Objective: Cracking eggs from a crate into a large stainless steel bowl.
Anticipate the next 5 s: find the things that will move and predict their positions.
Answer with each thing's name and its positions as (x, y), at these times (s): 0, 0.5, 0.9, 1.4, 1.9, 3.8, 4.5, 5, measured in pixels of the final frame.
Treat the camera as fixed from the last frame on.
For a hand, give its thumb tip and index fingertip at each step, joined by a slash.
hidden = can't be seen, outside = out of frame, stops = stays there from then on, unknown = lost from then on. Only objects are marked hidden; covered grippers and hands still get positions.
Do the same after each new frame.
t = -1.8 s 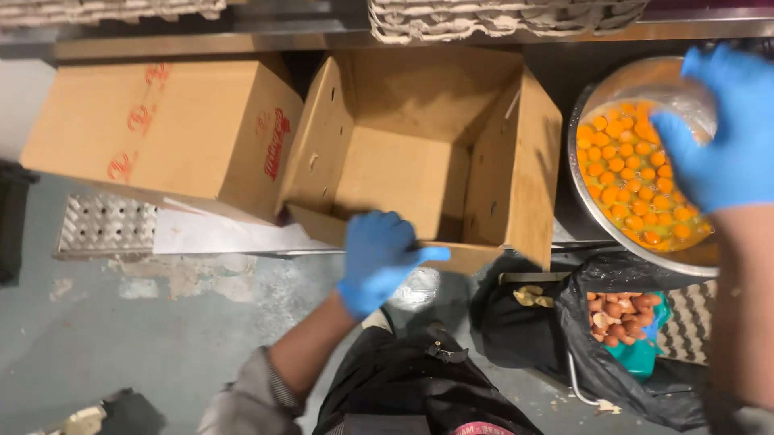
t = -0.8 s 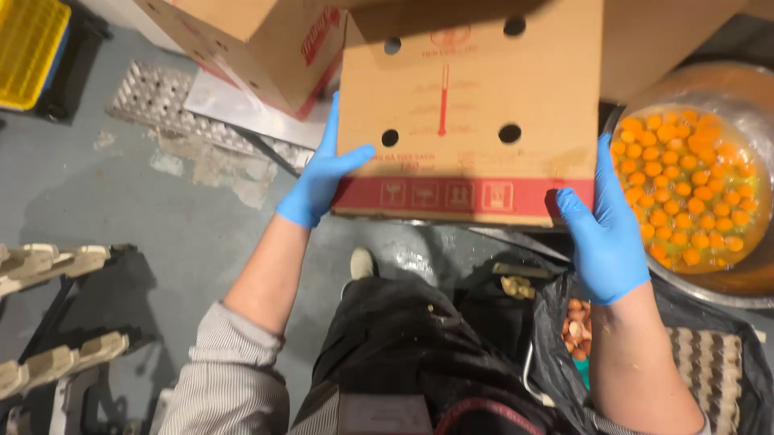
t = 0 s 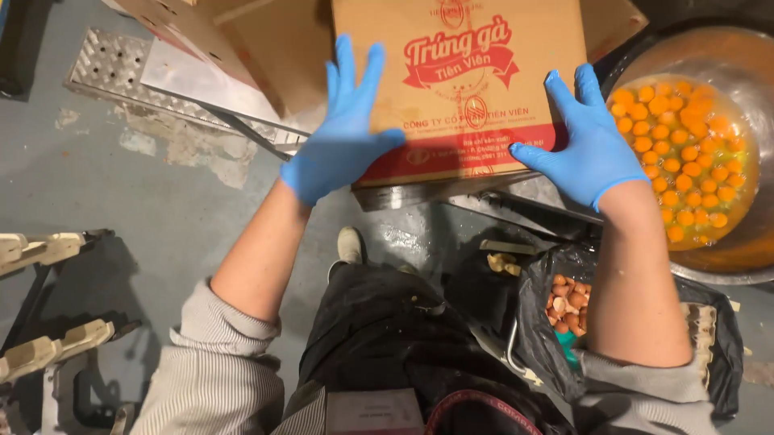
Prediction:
empty cardboard box with red print: (460, 91) (449, 72) (438, 74) (437, 77) (418, 184) (393, 191) (276, 193) (168, 238)
torn strip of packing tape: (466, 115) (466, 115) (444, 135) (443, 133) (548, 264) hidden (590, 346) hidden
left hand: (403, 138)/(375, 47) (419, 150)/(431, 73) (426, 156)/(420, 86) (427, 171)/(415, 84) (497, 293)/(488, 278) (264, 225)/(280, 244) (138, 269)/(191, 266) (49, 353)/(98, 341)
right hand: (516, 151)/(553, 80) (492, 156)/(533, 68) (439, 137)/(458, 124) (447, 137)/(457, 130) (549, 289)/(562, 289) unknown

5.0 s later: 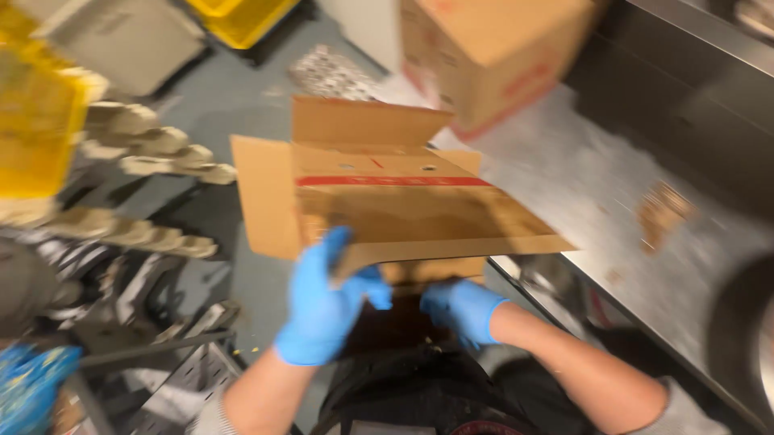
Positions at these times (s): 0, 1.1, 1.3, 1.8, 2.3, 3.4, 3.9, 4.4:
empty cardboard box with red print: (387, 211) (206, 57) (186, 41) outside outside outside outside hidden
left hand: (345, 246)/(364, 256) (158, 75)/(171, 60) (204, 63)/(202, 63) outside outside outside outside outside
right hand: (434, 307)/(430, 307) (262, 130)/(262, 115) (239, 70)/(239, 58) outside outside outside outside outside

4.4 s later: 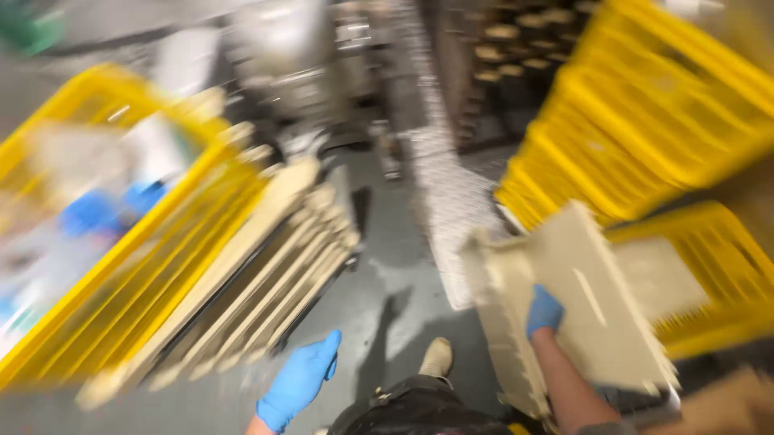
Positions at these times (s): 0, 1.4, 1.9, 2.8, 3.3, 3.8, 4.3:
left hand: (334, 338)/(325, 375) outside outside outside outside outside outside
right hand: (539, 298)/(538, 298) outside outside outside outside outside outside

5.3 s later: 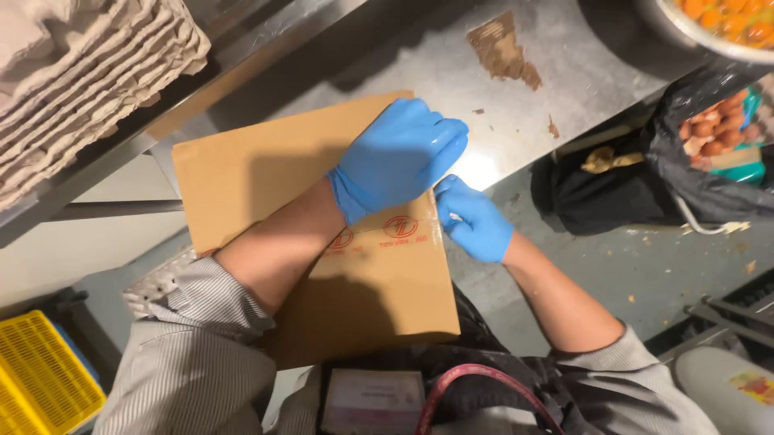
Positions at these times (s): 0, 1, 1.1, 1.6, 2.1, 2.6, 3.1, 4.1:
cardboard box full of eggs: (317, 230) (326, 221) (328, 223) (323, 226) (322, 218) (324, 220) (322, 221) (347, 207)
clear packing tape with red logos: (375, 234) (393, 211) (391, 215) (393, 248) (310, 263) (228, 259) (172, 359) outside
left hand: (442, 149)/(432, 153) (452, 132)/(444, 131) (451, 132)/(444, 130) (428, 244)/(443, 202) (435, 233)/(446, 226) (166, 266)/(165, 274) (104, 332)/(116, 329) outside/(416, 424)
right hand: (446, 223)/(445, 223) (446, 219)/(448, 249) (434, 229)/(437, 252) (433, 235)/(407, 243) (430, 299)/(447, 246) (399, 285)/(431, 227) (408, 278)/(424, 229) outside

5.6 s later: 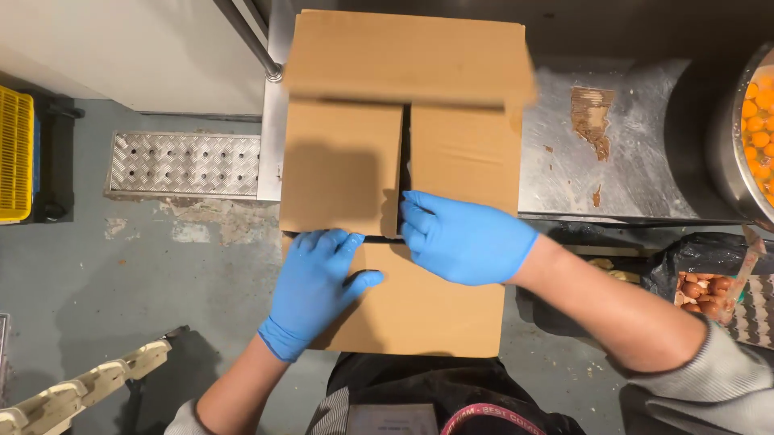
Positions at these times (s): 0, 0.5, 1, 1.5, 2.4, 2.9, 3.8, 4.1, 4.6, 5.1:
cardboard box full of eggs: (402, 181) (400, 190) (405, 192) (392, 217) (591, 153) stops
empty paper pulp egg tray: hidden (393, 180) (406, 207) (412, 230) (633, 145) (714, 128) (697, 126) (700, 118) (746, 138) hidden
left hand: (378, 280)/(356, 239) (283, 218)/(243, 199) (306, 207)/(295, 176) (282, 97)/(301, 83) (531, 10)/(570, 25) (637, 196)/(629, 178) unknown
right hand: (431, 257)/(427, 235) (468, 304)/(490, 212) (459, 289)/(495, 240) (488, 324)/(497, 305) (670, 255)/(743, 216) (720, 253)/outside (674, 229)/(673, 195) (734, 213)/(749, 187) outside unknown

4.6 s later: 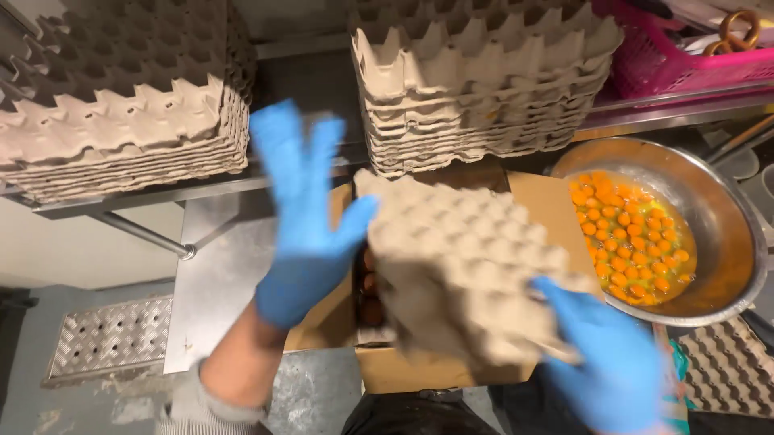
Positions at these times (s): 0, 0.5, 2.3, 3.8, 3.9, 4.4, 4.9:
empty paper pulp egg tray: (472, 266) hidden (472, 58) hidden hidden hidden hidden
brown egg: hidden hidden (519, 299) (519, 299) (519, 299) (510, 283) (698, 299)
left hand: (374, 203)/(339, 130) (383, 205)/(444, 206) (422, 363)/(407, 316) (446, 311)/(438, 266) (495, 291)/(503, 273) (551, 277)/(556, 274) (582, 246)/(587, 234)

